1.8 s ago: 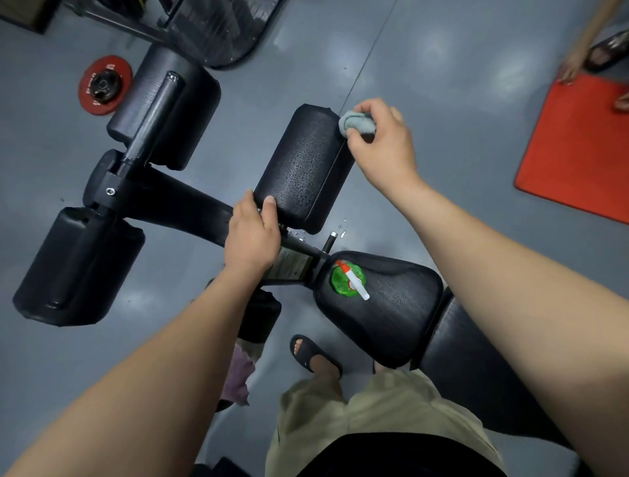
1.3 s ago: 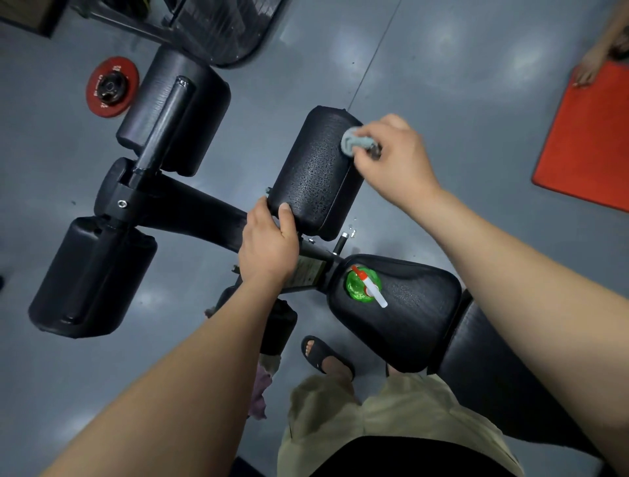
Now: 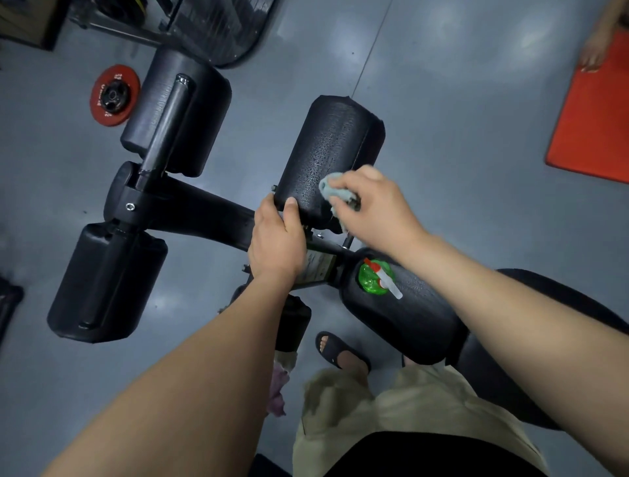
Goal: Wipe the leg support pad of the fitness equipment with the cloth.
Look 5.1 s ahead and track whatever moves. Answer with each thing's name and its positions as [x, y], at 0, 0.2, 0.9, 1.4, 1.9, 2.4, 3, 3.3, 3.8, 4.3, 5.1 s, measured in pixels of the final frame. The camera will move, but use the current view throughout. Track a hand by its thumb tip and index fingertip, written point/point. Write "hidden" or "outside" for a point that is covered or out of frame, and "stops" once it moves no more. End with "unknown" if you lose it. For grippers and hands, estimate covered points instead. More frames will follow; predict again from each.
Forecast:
light blue-grey cloth: [335, 189] [334, 194] [327, 207] [341, 157] [349, 122] [353, 112] [336, 141] [336, 123] [330, 134] [327, 132] [340, 156]
right hand: [336, 203]/[333, 191] [338, 202]/[329, 189] [327, 225]/[323, 196] [339, 164]/[340, 141] [354, 130]/[351, 105] [361, 127]/[350, 101] [340, 152]/[331, 136] [328, 134]/[326, 126] [334, 139]/[327, 132] [335, 133]/[326, 124] [344, 166]/[336, 148]

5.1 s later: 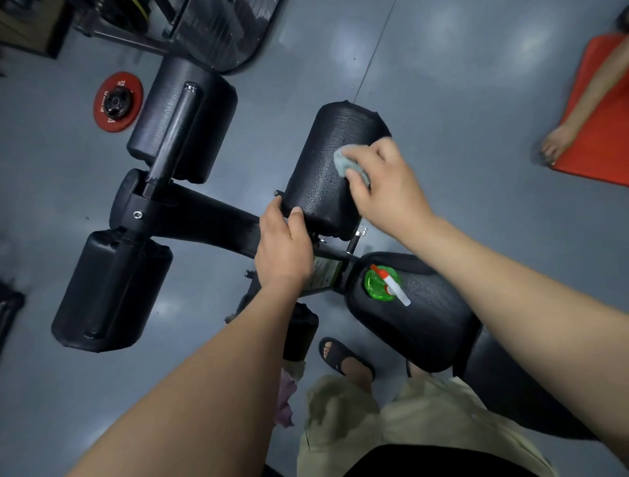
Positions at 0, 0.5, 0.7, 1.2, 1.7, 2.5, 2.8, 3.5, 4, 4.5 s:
light blue-grey cloth: [349, 163] [343, 189] [334, 223] [334, 193] [334, 207] [337, 178] [332, 180] [340, 162] [349, 144] [365, 125]
right hand: [353, 173]/[345, 155] [349, 200]/[340, 183] [340, 236]/[326, 218] [343, 201]/[330, 189] [342, 217]/[329, 199] [345, 189]/[333, 175] [344, 186]/[331, 174] [353, 167]/[340, 157] [359, 149]/[348, 137] [370, 129]/[360, 115]

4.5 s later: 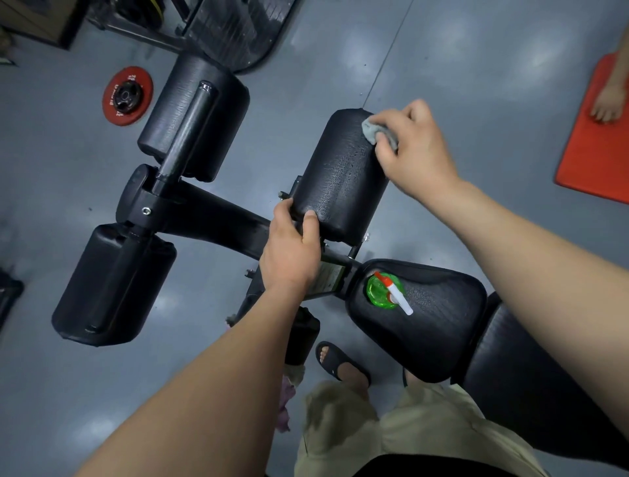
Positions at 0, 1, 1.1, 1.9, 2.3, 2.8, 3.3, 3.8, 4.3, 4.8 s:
light blue-grey cloth: [377, 133] [366, 126] [368, 111] [364, 136] [360, 161] [354, 193] [342, 220] [356, 189] [360, 183] [361, 167]
left hand: [307, 211]/[291, 202] [299, 209]/[293, 202] stops
right hand: [382, 136]/[373, 122] [368, 129]/[359, 118] [369, 109]/[363, 100] [367, 140]/[360, 127] [365, 168]/[357, 151] [357, 205]/[347, 185] [352, 229]/[335, 214] [365, 196]/[352, 181] [365, 191]/[356, 174] [366, 173]/[358, 156]

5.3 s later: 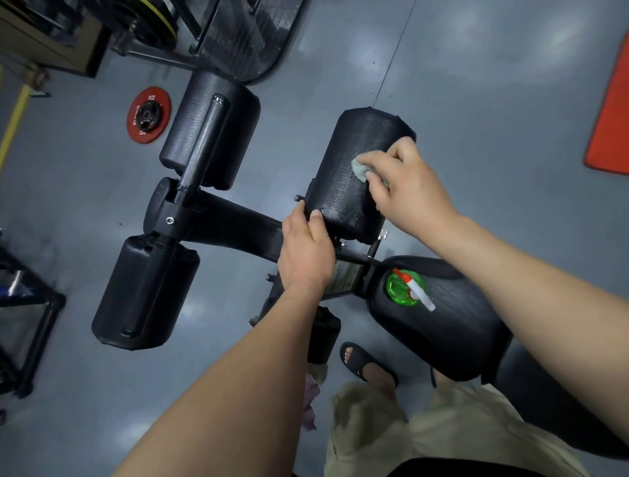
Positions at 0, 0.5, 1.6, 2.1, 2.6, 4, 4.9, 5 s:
light blue-grey cloth: [362, 169] [360, 172] [378, 160] [395, 134] [367, 146] [374, 121] [350, 180] [365, 146]
right hand: [373, 173]/[362, 161] [372, 178]/[360, 166] [386, 168]/[374, 153] [395, 139]/[388, 128] [371, 155]/[361, 140] [379, 128]/[372, 103] [360, 185]/[346, 169] [368, 152]/[359, 136]

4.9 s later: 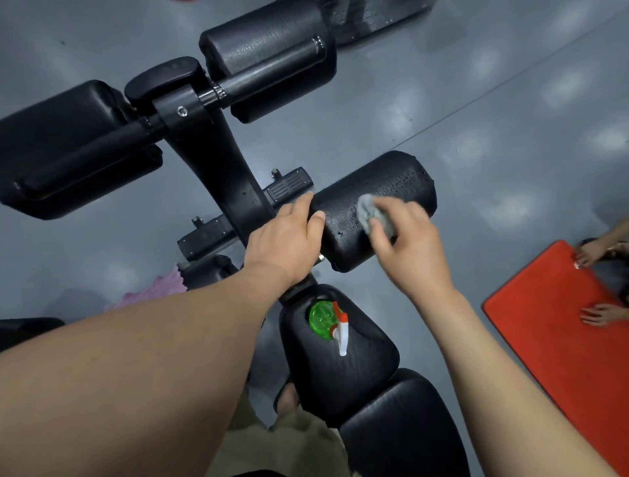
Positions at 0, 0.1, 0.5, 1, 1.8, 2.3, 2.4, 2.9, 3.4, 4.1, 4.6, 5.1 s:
light blue-grey cloth: [371, 213] [403, 196] [352, 225] [338, 233] [339, 243] [357, 221] [366, 217] [356, 218] [395, 199] [418, 211] [431, 176] [422, 183]
left hand: [316, 208]/[310, 189] [315, 208]/[309, 189] [306, 211]/[302, 196] [305, 202]/[301, 192] [304, 206]/[306, 200] [302, 207]/[305, 204] [301, 206]/[305, 205] [309, 207]/[306, 204] [311, 206]/[303, 192] [313, 208]/[303, 196] [316, 213]/[306, 201] [316, 214]/[307, 201]
right hand: [376, 224]/[375, 202] [402, 203]/[404, 183] [358, 235]/[356, 212] [345, 241]/[340, 219] [344, 256]/[337, 234] [362, 231]/[359, 210] [369, 226]/[369, 205] [359, 229]/[355, 204] [397, 211]/[393, 187] [421, 223]/[422, 202] [438, 181]/[433, 166] [424, 191]/[424, 172]

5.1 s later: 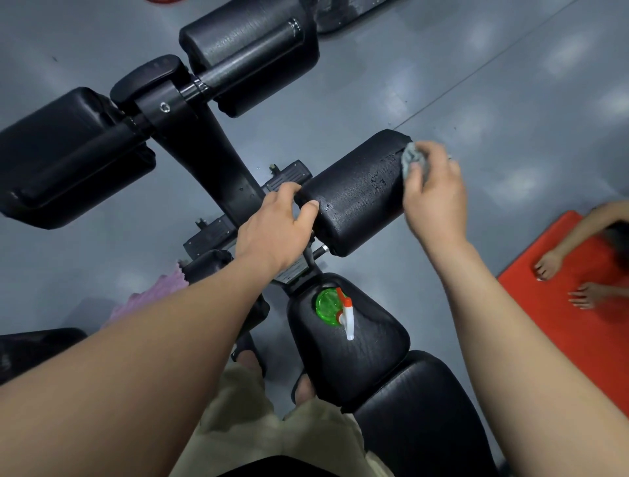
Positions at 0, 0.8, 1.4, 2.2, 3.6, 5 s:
light blue-grey cloth: [414, 159] [409, 154] [403, 156] [346, 212] [365, 196] [344, 207]
right hand: [416, 166]/[416, 148] [408, 155]/[405, 138] [400, 159]/[396, 143] [349, 217]/[338, 194] [366, 204]/[364, 179] [348, 218]/[340, 195]

